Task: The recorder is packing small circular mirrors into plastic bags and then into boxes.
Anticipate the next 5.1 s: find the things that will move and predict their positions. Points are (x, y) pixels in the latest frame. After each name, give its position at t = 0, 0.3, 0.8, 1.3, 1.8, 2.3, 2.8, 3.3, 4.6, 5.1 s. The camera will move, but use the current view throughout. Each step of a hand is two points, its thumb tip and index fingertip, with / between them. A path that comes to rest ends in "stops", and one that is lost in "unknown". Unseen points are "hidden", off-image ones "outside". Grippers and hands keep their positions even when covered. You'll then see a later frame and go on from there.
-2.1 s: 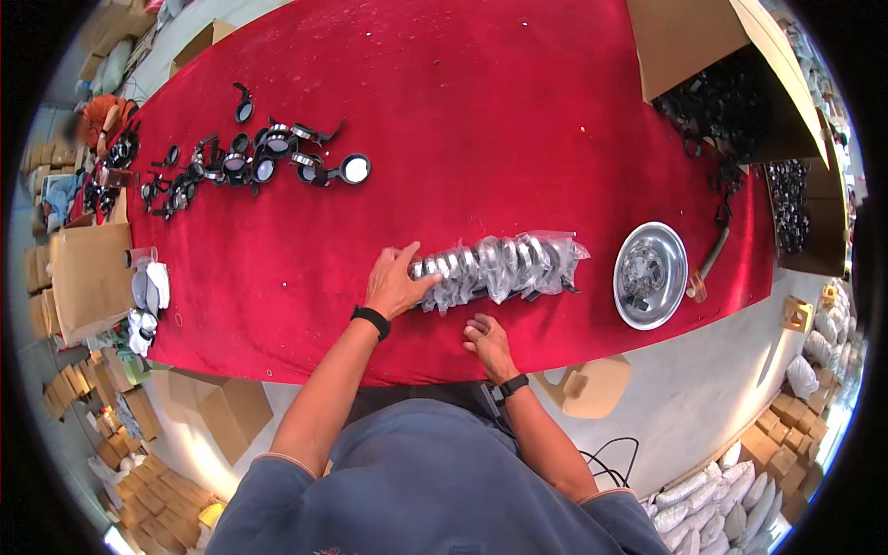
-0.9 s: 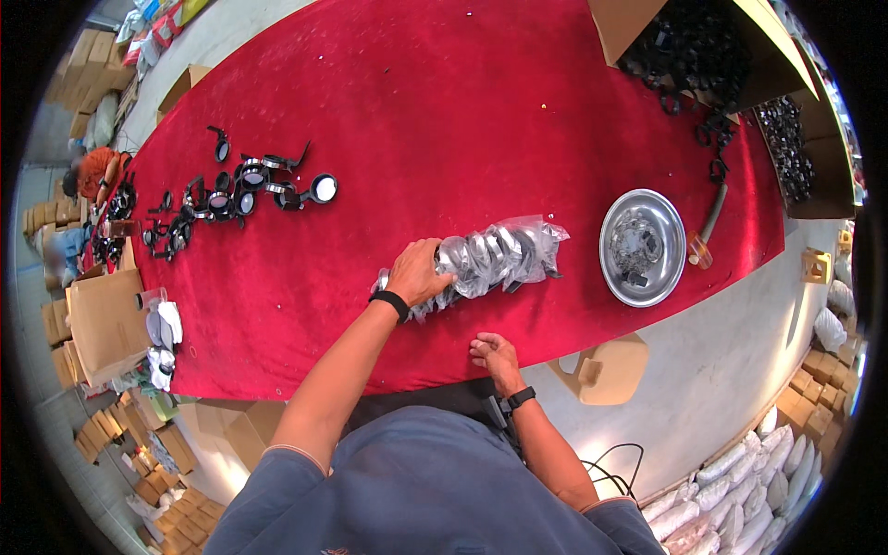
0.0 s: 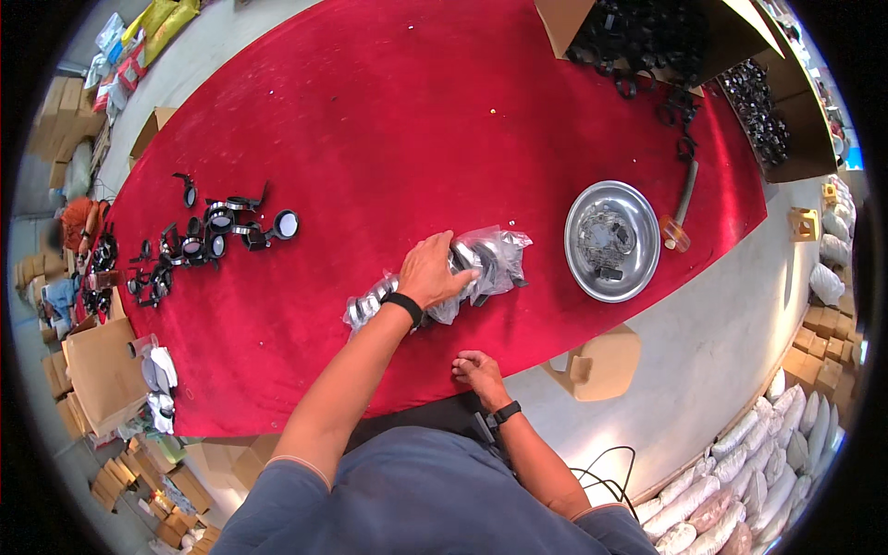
row of bagged round mirrors: (437, 289) (437, 289) (417, 307) (399, 311) (421, 307) (372, 351) (288, 405) (261, 442) (321, 533) (388, 530)
left hand: (469, 273)/(447, 229) (466, 271)/(448, 242) (419, 309)/(403, 259) (385, 332)/(372, 281) (402, 328)/(393, 290) (353, 375)/(338, 343) (281, 430)/(256, 407) (262, 465)/(239, 451) (323, 544)/(321, 551) (392, 537)/(387, 542)
right hand: (459, 360)/(456, 354) (472, 351)/(472, 338) (454, 299)/(429, 259) (423, 318)/(389, 275) (425, 319)/(400, 283) (370, 370)/(346, 334) (281, 425)/(253, 401) (255, 457)/(235, 445) (310, 541)/(318, 547) (379, 537)/(383, 542)

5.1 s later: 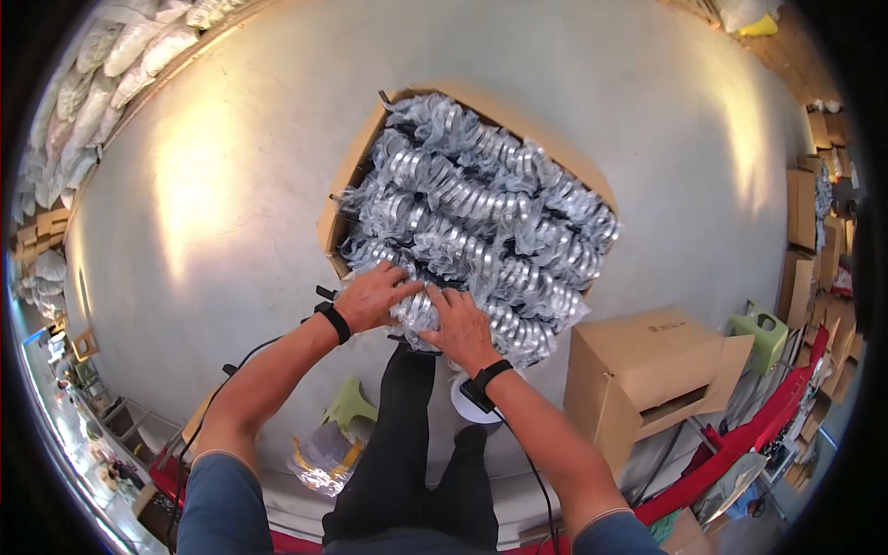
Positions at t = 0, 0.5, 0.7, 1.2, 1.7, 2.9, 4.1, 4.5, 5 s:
row of bagged round mirrors: (413, 309) (419, 292) (416, 293) hidden hidden hidden hidden hidden hidden
left hand: (394, 324)/(421, 287) (401, 300)/(429, 270) (395, 303)/(426, 268) (345, 382)/(337, 355) (553, 473)/(564, 461) outside outside outside outside
right hand: (426, 335)/(434, 287) (430, 313)/(436, 275) (435, 323)/(438, 288) (480, 476)/(488, 471) outside/(480, 554) (560, 544)/(554, 538) outside/(531, 545) outside outside

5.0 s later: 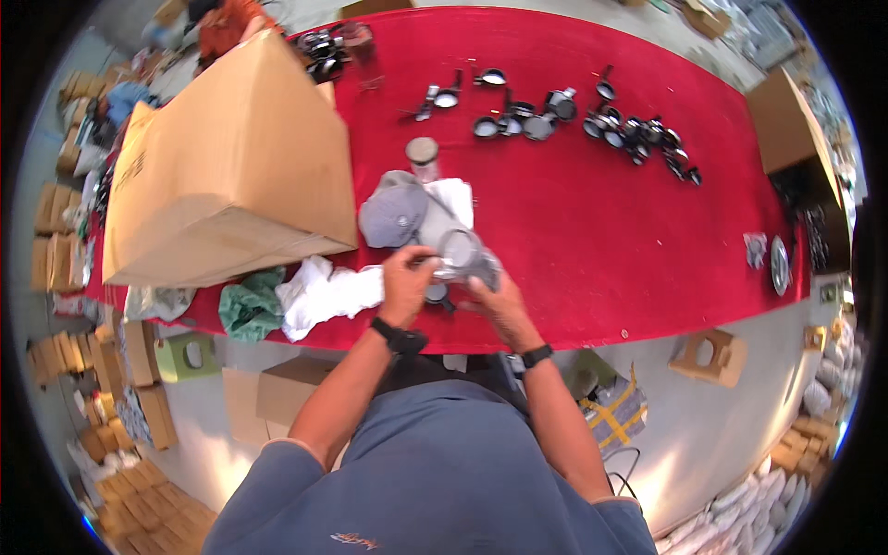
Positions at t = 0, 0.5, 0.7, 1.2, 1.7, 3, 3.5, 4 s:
round mirror in clear bag: (457, 251) (526, 288) (522, 285) (526, 280) (537, 288) (567, 321) (579, 315) (613, 315)
round mirror in clear bag: (479, 269) (548, 291) (539, 294) (556, 312) (570, 308) (573, 322) (592, 311) (626, 312)
left hand: (439, 260)/(437, 252) (520, 301)/(518, 271) (528, 307)/(521, 272) (526, 296)/(526, 259) (527, 279)/(538, 268) (564, 325)/(570, 302) (452, 292)/(435, 280) (446, 297)/(422, 277)
right hand: (477, 275)/(478, 255) (539, 288)/(537, 279) (546, 284)/(531, 282) (569, 296)/(555, 302) (581, 292)/(566, 300) (557, 330)/(558, 307) (587, 318)/(585, 301) (620, 315)/(621, 302)

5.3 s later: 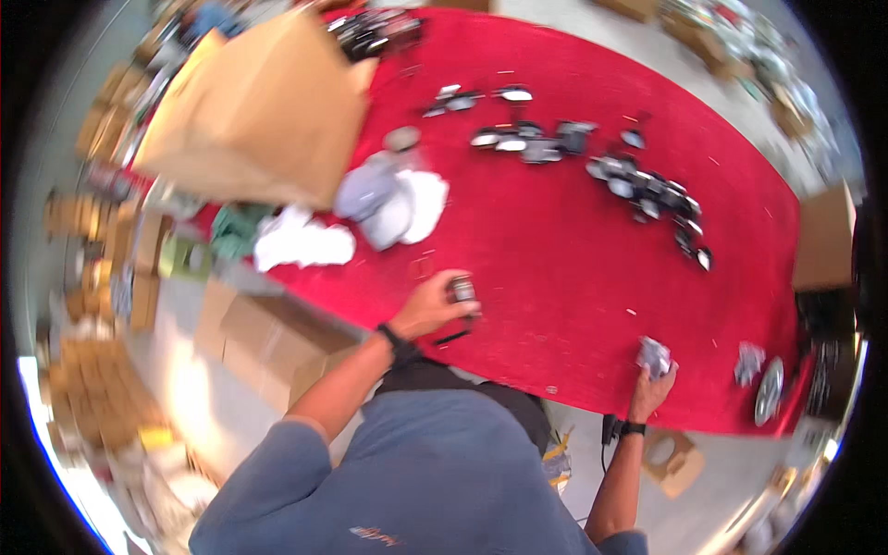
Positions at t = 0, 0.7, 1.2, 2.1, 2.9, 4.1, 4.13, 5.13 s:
round mirror with black handle: (461, 291) (346, 270) (376, 255) (358, 262) (385, 258) (419, 308) (425, 311) (519, 322)
clear plastic bag: hidden hidden hidden (330, 282) (355, 274) (413, 255) (416, 254) (463, 287)
left hand: (470, 306)/(465, 276) (361, 290)/(365, 258) (318, 266)/(320, 274) (331, 289)/(332, 287) (335, 260)/(347, 258) (388, 247)/(403, 248) (389, 246)/(403, 247) (433, 294)/(447, 294)
right hand: (640, 362)/(662, 355) (371, 319)/(368, 319) (393, 294)/(391, 297) (344, 262)/(346, 271) (350, 275)/(350, 285) (449, 285)/(441, 301) (453, 288)/(443, 305) (490, 300)/(479, 307)

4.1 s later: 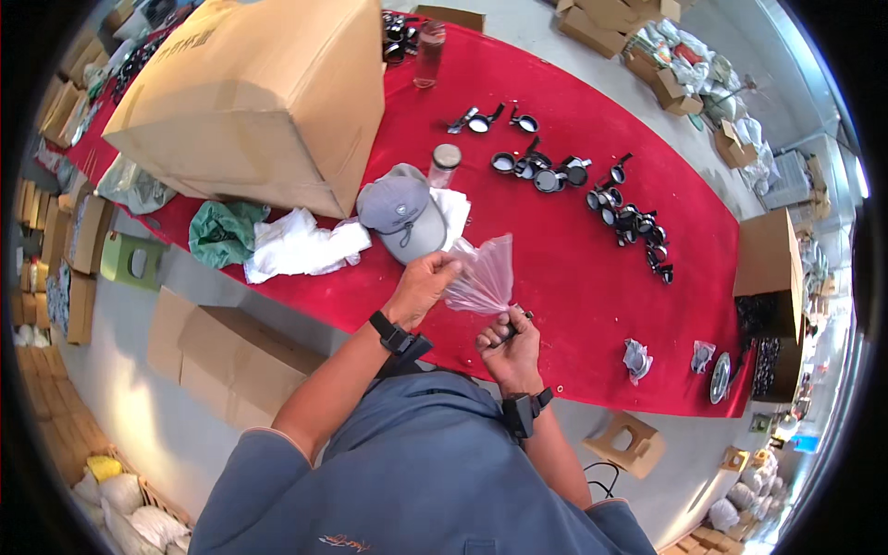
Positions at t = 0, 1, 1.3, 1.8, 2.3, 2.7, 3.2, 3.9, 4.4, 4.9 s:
round mirror with black handle: (511, 327) (592, 324) (591, 321) (579, 303) (590, 318) (530, 348) (574, 353) (602, 372) (625, 365) (651, 399)
clear plastic bag: (483, 275) (544, 305) (538, 311) (520, 323) (531, 328) (550, 320) (575, 350) (598, 374) (623, 367) (648, 401)
left hand: (459, 265)/(467, 267) (529, 312)/(528, 312) (521, 304)/(518, 307) (538, 314)/(515, 321) (536, 320)/(531, 315) (550, 329)/(545, 324) (574, 384)/(582, 371) (591, 401)/(596, 375) (614, 382)/(615, 368) (638, 402)/(640, 380)
right hand: (515, 306)/(510, 321) (563, 315)/(552, 321) (565, 314)/(555, 326) (529, 330)/(532, 321) (553, 343)/(555, 351) (519, 391)/(536, 392) (535, 375)/(535, 379) (561, 391)/(570, 368) (624, 377)/(627, 362) (650, 403)/(650, 385)

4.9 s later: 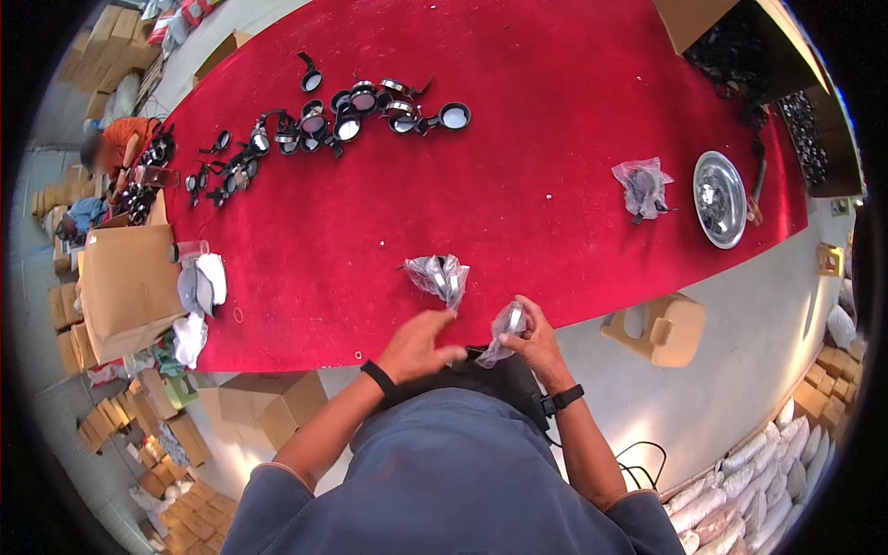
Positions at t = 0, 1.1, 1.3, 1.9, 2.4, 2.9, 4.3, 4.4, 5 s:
round mirror in clear bag: (436, 277) (452, 293) (459, 299) (448, 297) (437, 289) (435, 284) (428, 275) stops
round mirror in clear bag: (450, 279) (466, 290) (471, 297) (458, 302) (448, 289) (446, 284) (440, 274) stops
round mirror with black handle: (512, 323) (536, 315) (536, 315) (527, 311) (494, 295) (462, 291) (451, 273) stops
clear plastic bag: (506, 330) (529, 326) (529, 326) (520, 323) (493, 290) (462, 285) (453, 271) stops
round mirror in clear bag: (641, 186) (641, 186) (641, 186) (641, 186) (641, 186) (641, 186) (598, 209) (585, 216) (515, 248)
left hand: (456, 349)/(450, 312) (432, 277)/(440, 269) (454, 279)/(474, 263) (451, 295)/(458, 290) (442, 312)/(436, 298) (454, 300)/(438, 293) (454, 295)/(425, 281) stops
right hand: (498, 338)/(513, 298) (530, 329)/(538, 292) (530, 328)/(539, 290) (523, 326)/(530, 291) (501, 278)/(478, 305) (458, 276)/(447, 301) (606, 207)/(608, 191) (596, 213)/(596, 198) (521, 261)/(538, 246)

